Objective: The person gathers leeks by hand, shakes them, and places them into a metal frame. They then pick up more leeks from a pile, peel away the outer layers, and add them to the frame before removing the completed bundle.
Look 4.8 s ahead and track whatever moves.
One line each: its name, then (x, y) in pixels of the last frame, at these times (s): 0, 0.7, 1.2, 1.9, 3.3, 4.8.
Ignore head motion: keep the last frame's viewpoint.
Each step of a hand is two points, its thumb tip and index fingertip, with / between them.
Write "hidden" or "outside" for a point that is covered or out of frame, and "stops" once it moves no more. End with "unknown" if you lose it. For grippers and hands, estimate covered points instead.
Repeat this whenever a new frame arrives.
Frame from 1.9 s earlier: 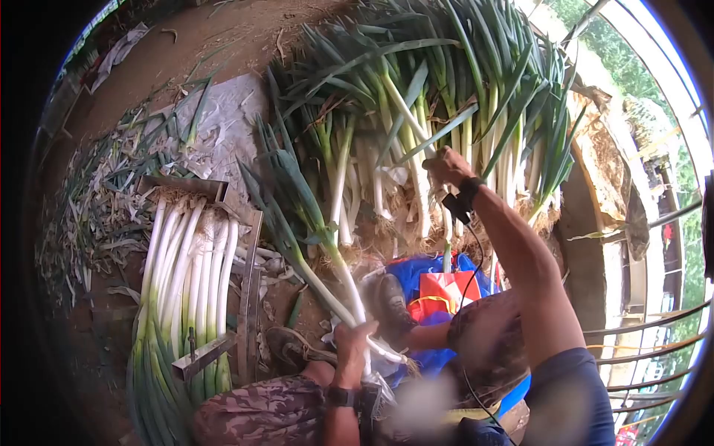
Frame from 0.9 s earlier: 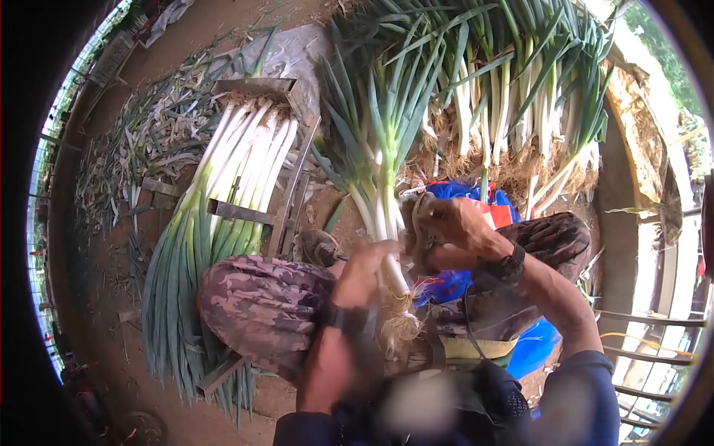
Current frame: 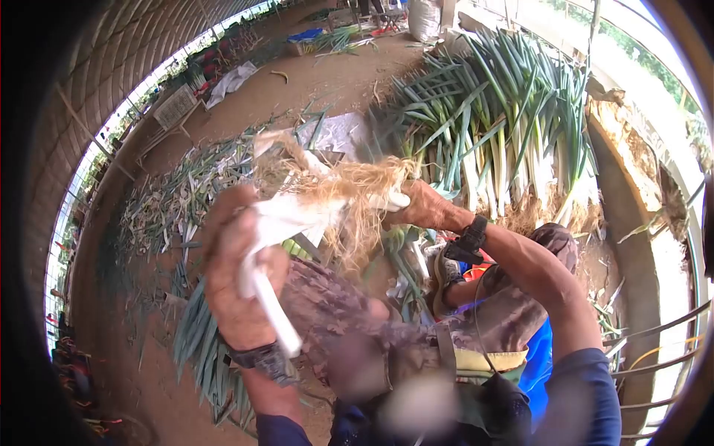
bunch of leeks: (379, 212) (422, 162) (444, 174) (421, 202) (413, 61) (295, 231)
left hand: (216, 230)/(223, 190) (458, 228)/(437, 169) (471, 201)/(437, 179) (439, 198)/(427, 182) (373, 98)/(331, 85) (283, 246)/(271, 229)
right hand: (389, 213)/(382, 193) (418, 135)/(386, 87) (425, 118)/(418, 97) (447, 136)/(452, 113) outside (314, 198)/(317, 210)

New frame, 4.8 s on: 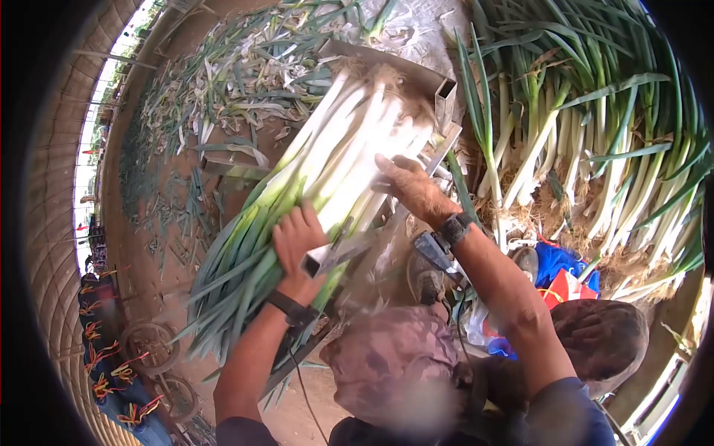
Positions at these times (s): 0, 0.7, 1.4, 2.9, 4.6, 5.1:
bunch of leeks: (338, 206) (341, 209) (357, 208) (383, 271) hidden hidden
bunch of leeks: (496, 156) (496, 156) (513, 145) (499, 175) (537, 425) (579, 299)
left hand: (317, 224)/(297, 200) (318, 257)/(323, 222) (319, 252)/(315, 217) (368, 423)/(367, 405) (537, 427)/(561, 427) (581, 371)/(600, 350)
right hand: (380, 160)/(381, 163) (380, 168)/(394, 164) (493, 163)/(517, 164) (500, 257)/(503, 256) outside unknown

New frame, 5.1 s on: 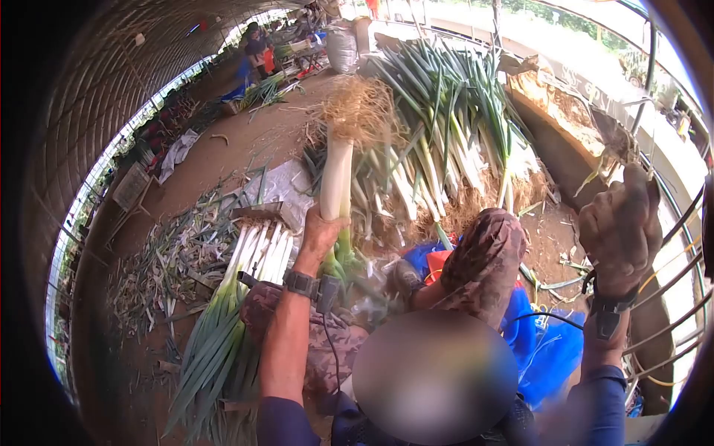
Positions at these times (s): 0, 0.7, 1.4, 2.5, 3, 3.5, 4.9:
bunch of leeks: (337, 212) (380, 218) (364, 219) (357, 223) (366, 238) (194, 213) (252, 281)
left hand: (351, 220)/(348, 207) (386, 218)/(375, 190) (371, 218)/(366, 204) (368, 237)/(370, 209) (377, 256)/(378, 211) (175, 159)/(156, 126) (244, 282)/(250, 287)
right hand: (598, 205)/(562, 196) (350, 108)/(344, 116) (343, 112)/(313, 129) (306, 158)/(296, 131) (277, 168)/(276, 150) unknown

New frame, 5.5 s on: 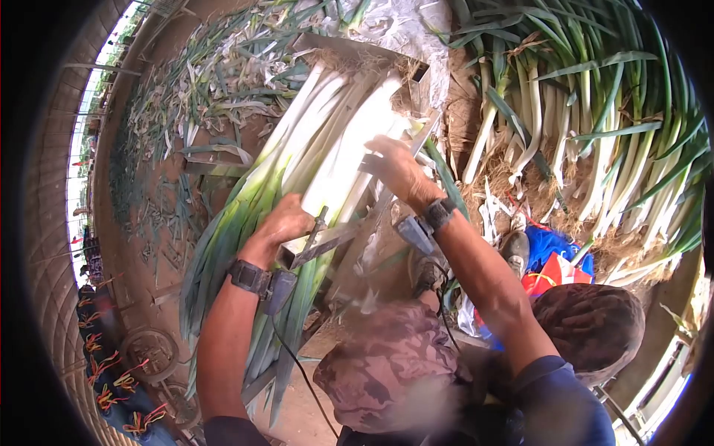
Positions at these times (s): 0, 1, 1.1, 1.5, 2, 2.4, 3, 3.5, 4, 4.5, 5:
bunch of leeks: (326, 203) (322, 222) (321, 225) (324, 224) (334, 219) (333, 215) stops
bunch of leeks: hidden hidden hidden hidden hidden (541, 104) (541, 104) (534, 93) (526, 132) (497, 202) (482, 170)
left hand: (320, 223)/(324, 213) (311, 248)/(312, 202) (305, 287)/(298, 236) (314, 283)/(301, 259) (317, 285)/(303, 262) (298, 291)/(296, 250) (442, 430)/(453, 405) (528, 271)/(529, 251) (516, 249)/(506, 233) (486, 251)/(491, 250) (475, 245)/(472, 245)
right hand: (369, 145)/(360, 145) (361, 160)/(340, 158) (363, 160)/(343, 162) (369, 170)/(347, 165) (441, 167)/(434, 168) (470, 260)/(470, 236) (473, 251)/(480, 241) (510, 164)/(508, 153) (524, 242)/(524, 234) (494, 298)/(487, 307) (482, 311)/(485, 312)

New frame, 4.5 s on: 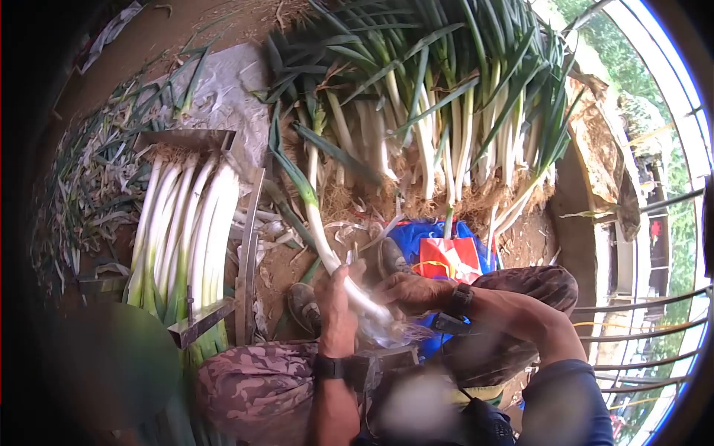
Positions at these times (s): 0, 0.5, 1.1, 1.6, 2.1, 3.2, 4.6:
bunch of leeks: (315, 221) (290, 201) (263, 193) (264, 224) (307, 259) (331, 234) (331, 206)
leek with green leaves: hidden hidden hidden hidden hidden (425, 111) (326, 200)
left hand: (341, 267)/(350, 265) (329, 267)/(329, 269) (335, 272)/(332, 265) (327, 268)/(330, 268) (350, 287)/(355, 282) (383, 289)/(375, 287) (368, 276)/(359, 272)
right hand: (374, 302)/(375, 312) (381, 320)/(385, 319) (311, 188)/(324, 183) (380, 202)/(370, 199) (375, 329)/(372, 309) (415, 158)/(431, 144) (405, 145)/(414, 134)

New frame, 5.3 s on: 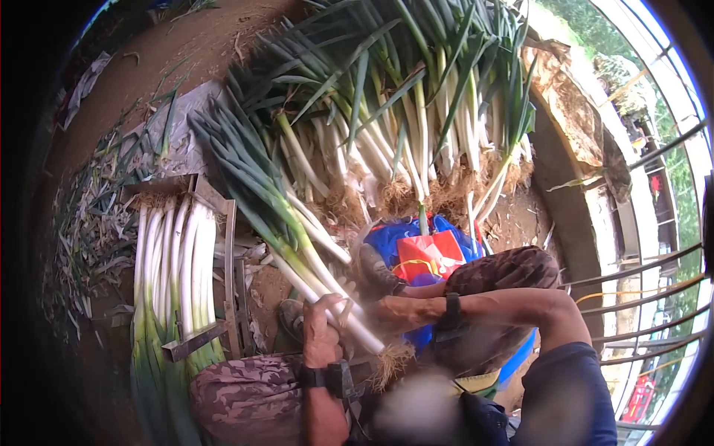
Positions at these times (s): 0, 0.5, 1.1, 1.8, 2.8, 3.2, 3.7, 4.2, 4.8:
bunch of leeks: (299, 259) (315, 270) (317, 292) outside outside (518, 412) (509, 410) outside hidden
left hand: (334, 298)/(338, 282) (340, 310)/(347, 300) (328, 318)/(334, 312) outside outside/(534, 440) (516, 420)/(485, 345) (549, 415)/(516, 317) (524, 406)/outside unknown
right hand: (375, 332)/(379, 324) (371, 344)/(373, 340) (425, 275)/(423, 203) (325, 409)/(308, 397) unknown

